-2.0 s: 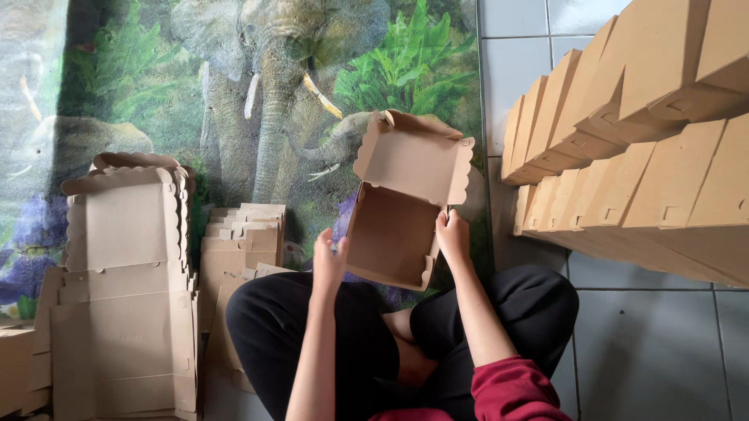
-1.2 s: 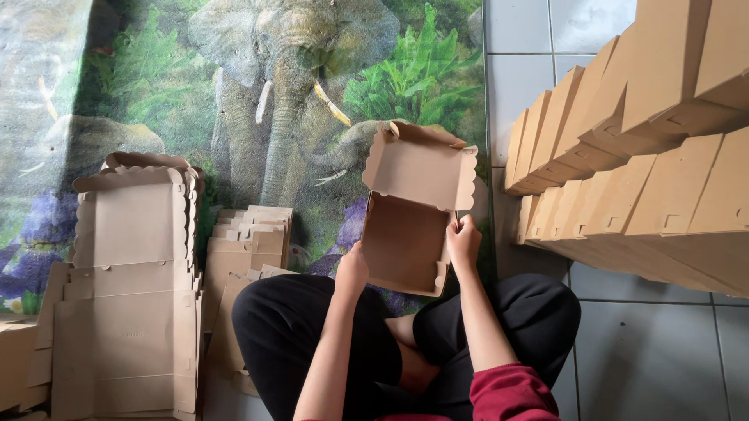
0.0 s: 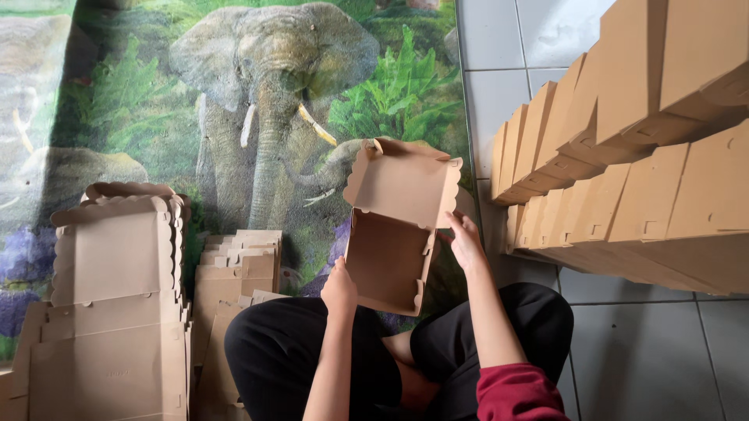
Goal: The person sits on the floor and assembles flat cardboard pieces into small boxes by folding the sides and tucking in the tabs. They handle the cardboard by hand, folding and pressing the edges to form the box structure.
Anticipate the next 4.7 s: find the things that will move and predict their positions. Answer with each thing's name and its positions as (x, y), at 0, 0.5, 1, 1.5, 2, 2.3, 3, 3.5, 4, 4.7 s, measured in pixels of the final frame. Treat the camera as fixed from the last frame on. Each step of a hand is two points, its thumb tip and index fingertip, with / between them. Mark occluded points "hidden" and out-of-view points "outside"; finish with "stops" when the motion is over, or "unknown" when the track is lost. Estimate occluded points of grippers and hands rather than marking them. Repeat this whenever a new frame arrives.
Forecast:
brown cardboard box with scalloped lid: (398, 228) (382, 261) (374, 240) (378, 245) (378, 243) (380, 245) (386, 250) stops
left hand: (343, 280)/(341, 259) (342, 279)/(343, 264) (384, 294)/(345, 277) (384, 308)/(368, 299) (377, 302)/(376, 302) (373, 309)/(375, 307) (388, 312)/(387, 316) (387, 315)/(384, 319) (390, 318)/(387, 322) (392, 318)/(390, 318)
right hand: (443, 209)/(448, 209) (452, 251)/(434, 246) (449, 291)/(447, 269) (396, 301)/(407, 277) (389, 293)/(397, 281) (392, 292)/(400, 285) (393, 304)/(397, 296) (395, 309)/(400, 301) stops

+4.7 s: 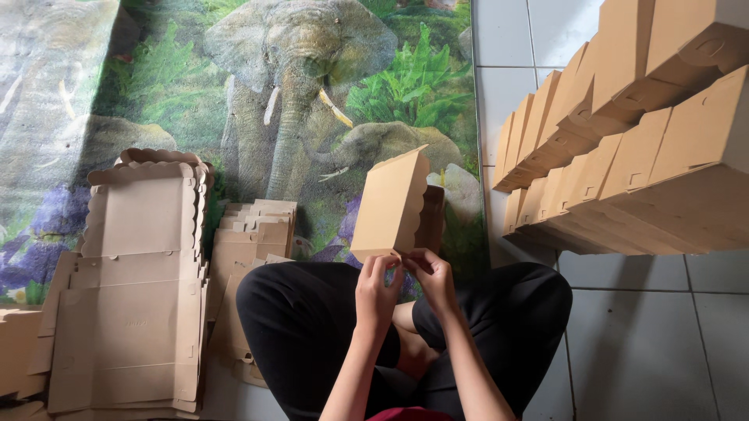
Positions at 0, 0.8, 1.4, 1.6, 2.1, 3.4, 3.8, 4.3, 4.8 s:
left hand: (398, 264)/(396, 262) (382, 251)/(382, 257) (375, 258)/(365, 256) (366, 254)/(352, 252) (360, 243)/(353, 250) (384, 247)/(384, 243) (397, 254)/(389, 233) (415, 277)/(377, 233) (321, 217)/(329, 217)
right hand: (403, 263)/(404, 257) (400, 253)/(391, 249) (377, 243)/(375, 247) (376, 243)/(373, 246) (373, 242)/(369, 237) (403, 256)/(408, 263) (391, 253)/(403, 251) (409, 246)/(441, 245) (446, 224)/(464, 216)

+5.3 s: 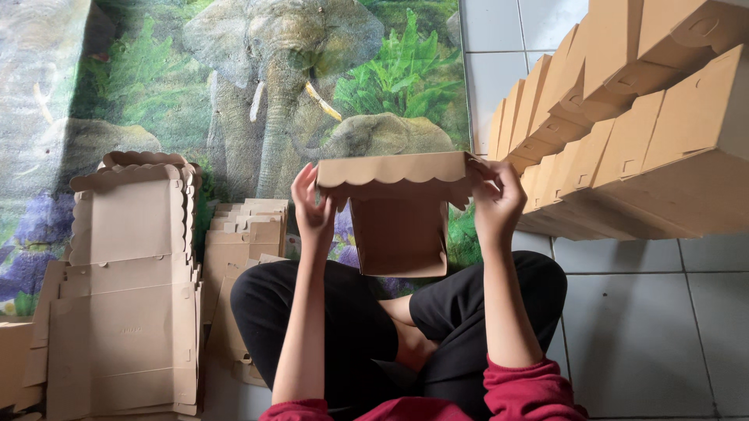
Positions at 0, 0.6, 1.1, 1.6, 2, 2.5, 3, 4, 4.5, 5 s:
brown cardboard box with scalloped lid: (396, 206) (381, 212) (362, 237) (375, 234) (380, 227) (387, 214) (395, 208) stops
left hand: (336, 189)/(310, 168) (418, 221)/(392, 214) (403, 243)/(391, 254) (409, 248)/(403, 257) (410, 242)/(409, 251) (414, 229)/(408, 232) (423, 224)/(421, 223) (417, 220)/(416, 210) (409, 217)/(409, 217) (438, 218)/(437, 223)
right hand: (471, 168)/(479, 169) (431, 205)/(437, 203) (418, 233)/(419, 231) (420, 236)/(421, 232) (424, 231)/(428, 227) (424, 222)/(427, 220) (433, 214)/(435, 214) (434, 223)/(434, 223) (416, 224)/(417, 221) (428, 221)/(439, 183)

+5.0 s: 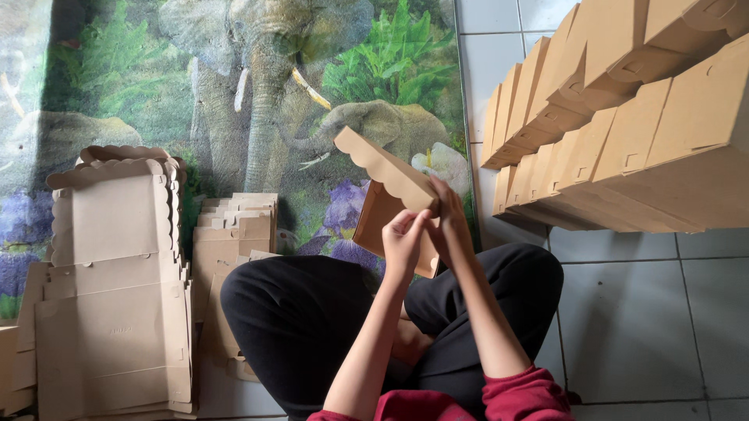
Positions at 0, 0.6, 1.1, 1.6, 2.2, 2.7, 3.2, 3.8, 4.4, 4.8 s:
brown cardboard box with scalloped lid: (390, 201) (420, 195) (391, 208) (393, 211) (391, 204) (388, 199) (386, 198) (386, 199) (384, 195) (374, 201)
left hand: (430, 212)/(430, 217) (370, 233)/(355, 223) (326, 225)/(341, 223) (342, 221)/(336, 217) (350, 229)/(335, 223) (358, 232)/(337, 226) (360, 237)/(336, 230) (362, 240)/(345, 226) (359, 235)/(341, 221) (351, 226)/(322, 218)
right hand: (421, 215)/(432, 176) (466, 206)/(475, 194) (460, 203)/(440, 182) (433, 219)/(443, 198) (421, 255)/(417, 217) (413, 244)/(420, 207) (414, 240)/(421, 207) (426, 220)/(431, 205) (422, 223)/(427, 224) (401, 250)/(395, 216)

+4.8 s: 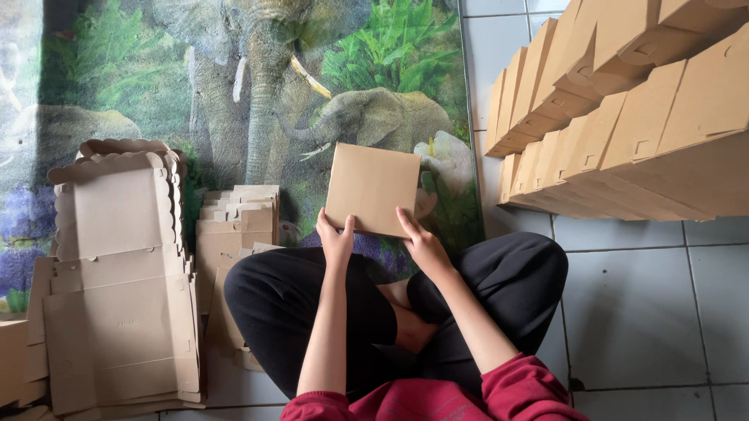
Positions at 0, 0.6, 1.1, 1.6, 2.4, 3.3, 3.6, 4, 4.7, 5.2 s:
left hand: (351, 217)/(321, 209) (354, 217)/(327, 211) (363, 224)/(342, 217) (366, 224)/(343, 214) (341, 219)/(330, 211) (335, 220)/(327, 213) (333, 221)/(325, 215) (333, 220)/(327, 215) (349, 220)/(338, 216) (349, 219)/(339, 214)
right hand: (402, 240)/(395, 206) (401, 238)/(410, 205) (420, 221)/(427, 214) (432, 212)/(432, 205) (422, 215)/(422, 208) (418, 217)/(421, 209) (405, 226)/(408, 225) (406, 237)/(414, 236) (424, 219)/(434, 204) (412, 220)/(422, 208)

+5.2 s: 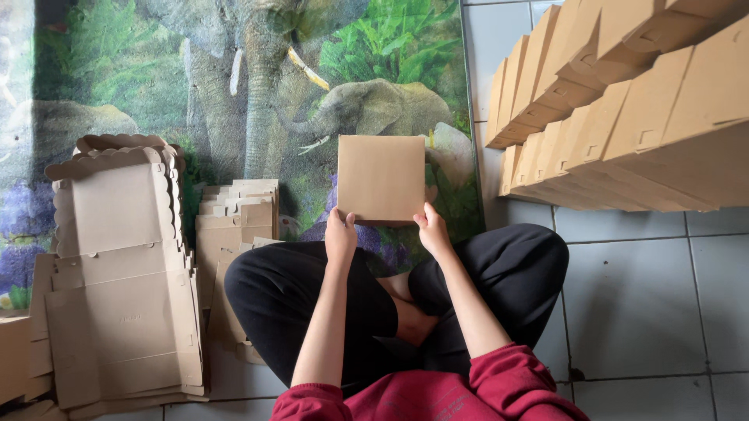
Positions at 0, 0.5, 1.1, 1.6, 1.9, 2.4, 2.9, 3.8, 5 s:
brown cardboard box with scalloped lid: (382, 179) (382, 197) outside hidden hidden hidden hidden hidden hidden
flat folded cardboard box blank: (222, 302) (222, 302) (222, 302) (222, 302) (222, 302) (222, 302) (222, 302) (242, 305) (419, 185)
left hand: (350, 214)/(339, 209) (329, 214)/(331, 215) (369, 235)/(372, 230) (378, 241)/(379, 229) (381, 241)/(380, 232) (373, 235)/(377, 227) (202, 297)/(200, 287) (239, 318)/(219, 308) (379, 198)/(348, 183)
right hand: (413, 214)/(422, 201) (410, 219)/(424, 208) outside unknown

